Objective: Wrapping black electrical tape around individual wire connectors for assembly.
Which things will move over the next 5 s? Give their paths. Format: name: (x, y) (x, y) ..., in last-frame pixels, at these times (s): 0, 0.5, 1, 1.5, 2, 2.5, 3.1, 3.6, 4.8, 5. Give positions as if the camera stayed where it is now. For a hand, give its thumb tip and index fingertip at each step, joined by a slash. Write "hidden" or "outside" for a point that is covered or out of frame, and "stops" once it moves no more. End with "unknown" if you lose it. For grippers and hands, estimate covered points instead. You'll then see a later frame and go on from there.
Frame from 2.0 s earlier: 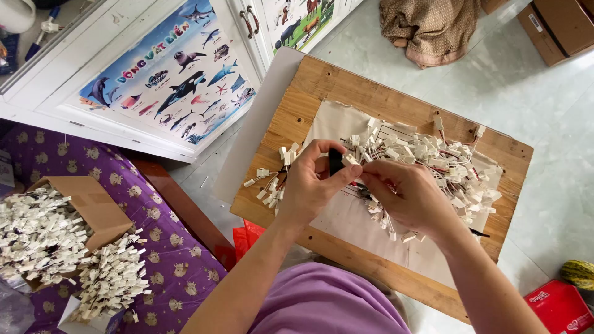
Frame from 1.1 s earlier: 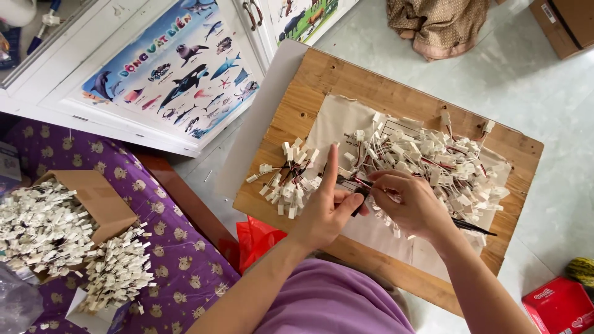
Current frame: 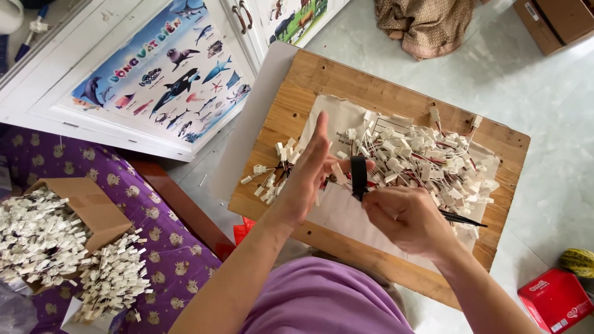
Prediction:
black electrical tape roll: (358, 176) (358, 190) (353, 193) (325, 209) (325, 231) (300, 168) (291, 157) (398, 208) (293, 186) (315, 186)
wire with white connectors: (360, 193) (361, 196) (357, 188) (337, 194) (326, 223) (322, 188) (310, 181) hidden hidden hidden
wire with white connectors: hidden hidden hidden hidden hidden hidden hidden (417, 209) (321, 218) (342, 200)
left hand: (316, 140)/(320, 115) (321, 180)/(305, 137) (355, 217)/(311, 156) (336, 206)/(338, 196) (332, 207)/(337, 210) (321, 175)/(306, 159) (312, 166)/(293, 148) (416, 228)/(404, 202) (311, 192)/(295, 175) (335, 199)/(319, 179)
right hand: (368, 207)/(365, 209) (373, 203)/(370, 210) (371, 197)/(365, 201) (341, 201)/(339, 190) (340, 206)/(336, 200) (331, 201)/(330, 197) (423, 203)/(434, 199) (422, 192)/(421, 199) (322, 222)/(325, 219) (343, 212)/(341, 203)

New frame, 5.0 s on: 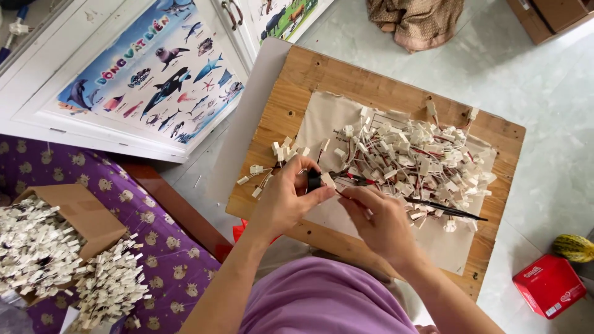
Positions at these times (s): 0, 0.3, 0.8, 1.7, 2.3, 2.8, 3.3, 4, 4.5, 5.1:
black electrical tape roll: (313, 180) (323, 159) (349, 194) (362, 184) (381, 194) (375, 197) (344, 196) (334, 222) (329, 163) (289, 149)
wire with white connectors: (341, 193) (355, 172) (353, 178) (366, 178) (382, 187) (385, 187) (350, 193) (355, 207) (355, 200) (303, 174)
left hand: (334, 192)/(317, 173) (344, 165)/(326, 153) (350, 197)/(329, 141) (360, 173)/(326, 132) (384, 212)/(350, 119) (386, 228)/(357, 137) (349, 200)/(341, 182) (348, 199)/(351, 208) (349, 176)/(340, 158) (311, 156)/(291, 140)
right hand: (341, 206)/(339, 197) (361, 177)/(359, 169) (364, 186)/(365, 186) (376, 186)/(372, 180) (381, 191)/(376, 192) (385, 189)/(378, 191) (356, 202)/(350, 182) (358, 205)/(357, 196) (355, 201)/(348, 193) (406, 136)/(407, 129)

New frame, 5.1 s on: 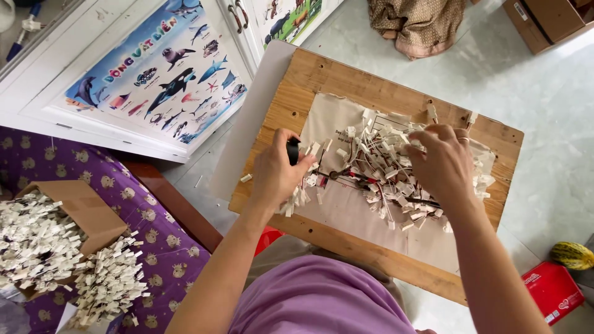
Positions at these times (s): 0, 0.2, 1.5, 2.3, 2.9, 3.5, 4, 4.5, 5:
black electrical tape roll: (292, 150) (308, 147) (358, 188) (369, 180) (372, 209) (364, 197) (351, 206) (344, 219) (325, 174)
wire with white connectors: (415, 148) (429, 151) (358, 176) (375, 181) (372, 182) (380, 193) (359, 200) (354, 204) (346, 188)
left hand: (314, 158)/(295, 142) (333, 149)/(308, 136) (358, 191)/(334, 138) (346, 153)/(325, 129) (375, 215)/(341, 130) (373, 217)/(358, 166) (356, 206)/(363, 176) (353, 200)/(358, 203) (351, 185)/(335, 166)
right hand: (408, 140)/(408, 134) (411, 153)/(416, 150) (369, 186)/(368, 190) (385, 182)/(382, 180) (391, 183)/(383, 190) (383, 192)/(374, 196) (364, 203)/(356, 185) (365, 197)/(363, 191) (347, 201)/(345, 193)

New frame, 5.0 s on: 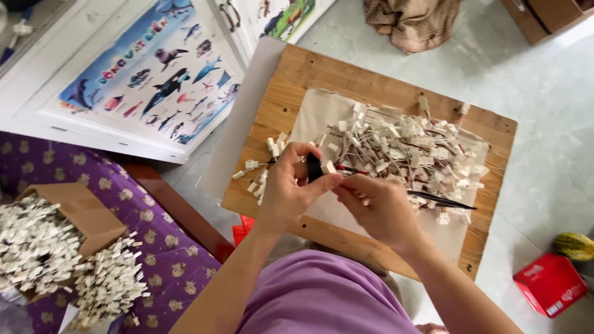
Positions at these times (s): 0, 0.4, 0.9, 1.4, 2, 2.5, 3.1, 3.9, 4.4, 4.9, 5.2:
black electrical tape roll: (314, 168) (284, 158) (331, 167) (348, 181) (301, 150) (287, 141) (308, 159) (346, 183) stops
wire with white connectors: (336, 182) (305, 184) hidden hidden hidden hidden hidden hidden hidden hidden hidden
wire with white connectors: hidden hidden (403, 174) (394, 172) (333, 160) (327, 141) (340, 169) (346, 169) stops
left hand: (340, 178)/(324, 161) (308, 163)/(286, 147) (359, 173)/(338, 158) (381, 193)/(359, 176) (323, 150)/(309, 142) (314, 141)/(290, 132) (329, 163)/(315, 153) (348, 183)/(319, 134) (347, 181)/(319, 129) (346, 181)/(317, 129) (348, 176)/(321, 128)
right hand: (338, 195)/(337, 187) (393, 154)/(394, 150) (395, 182)/(403, 180) (405, 158)/(400, 165) (345, 160)/(340, 156) (330, 150)/(332, 151) (349, 176)/(352, 172) (359, 178)/(356, 178) stops

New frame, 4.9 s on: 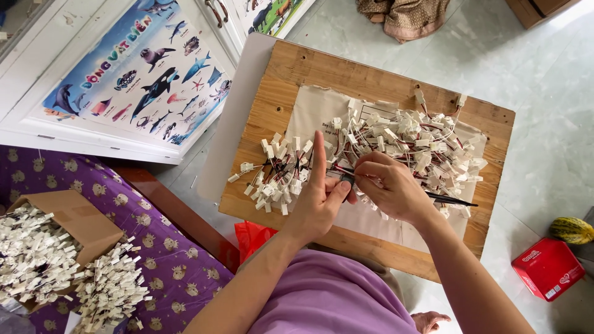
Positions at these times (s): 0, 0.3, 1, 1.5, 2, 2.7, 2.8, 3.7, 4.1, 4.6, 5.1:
black electrical tape roll: (346, 186) (347, 183) (348, 185) (347, 189) (338, 191) (341, 187) (345, 185) (350, 179) (363, 182) (357, 178) (336, 204)
wire with white connectors: (344, 170) (345, 170) (346, 172) (351, 176) (343, 170) (340, 173) (342, 174) (352, 173) (351, 194) (366, 189) (343, 197)
left hand: (345, 185)/(313, 133) (347, 178)/(317, 130) (346, 189)/(317, 138) (347, 190)/(324, 139) (334, 195)/(300, 146) (334, 189)/(299, 142) (338, 187)/(305, 138) (341, 167)/(300, 138) (344, 155)/(324, 105) (370, 194)/(333, 111) (322, 161)/(329, 159)
right hand: (357, 179)/(354, 177) (358, 180)/(355, 179) (355, 179)/(353, 173) (354, 184)/(349, 180) (359, 177)/(360, 174) (351, 185)/(359, 188) (353, 188)/(359, 191) (365, 182)/(362, 181) (364, 208)/(364, 216) (362, 199)/(362, 199) (357, 205)/(351, 199)

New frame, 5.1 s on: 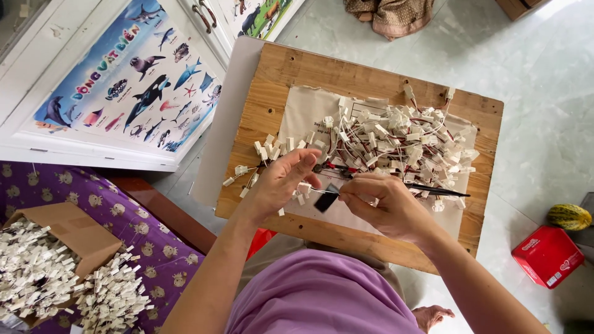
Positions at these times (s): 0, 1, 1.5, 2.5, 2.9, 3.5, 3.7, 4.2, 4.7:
black electrical tape roll: (326, 199) (338, 182) (339, 193) (317, 192) (310, 206) (286, 181) (289, 178) (275, 163) (353, 138)
wire with white connectors: (332, 192) (347, 192) (333, 205) (314, 184) (319, 192) (322, 192) (318, 198) (293, 180) hidden
wire with white connectors: hidden hidden hidden hidden hidden hidden hidden (387, 134) (400, 146)
left hand: (309, 157)/(318, 155) (333, 167)/(301, 115) (326, 164)/(317, 122) (317, 200)/(315, 176) (321, 200)/(322, 173) (296, 181)/(295, 170) (312, 182)/(303, 167) (295, 167)/(277, 156) (384, 148)/(359, 128)
right hand: (346, 200)/(340, 193) (344, 200)/(341, 200) (348, 215)/(346, 223) (335, 196)/(330, 187) (325, 200)/(318, 187) (329, 185)/(321, 181) (317, 202)/(309, 194) (385, 131)/(385, 127) (411, 148)/(404, 139)

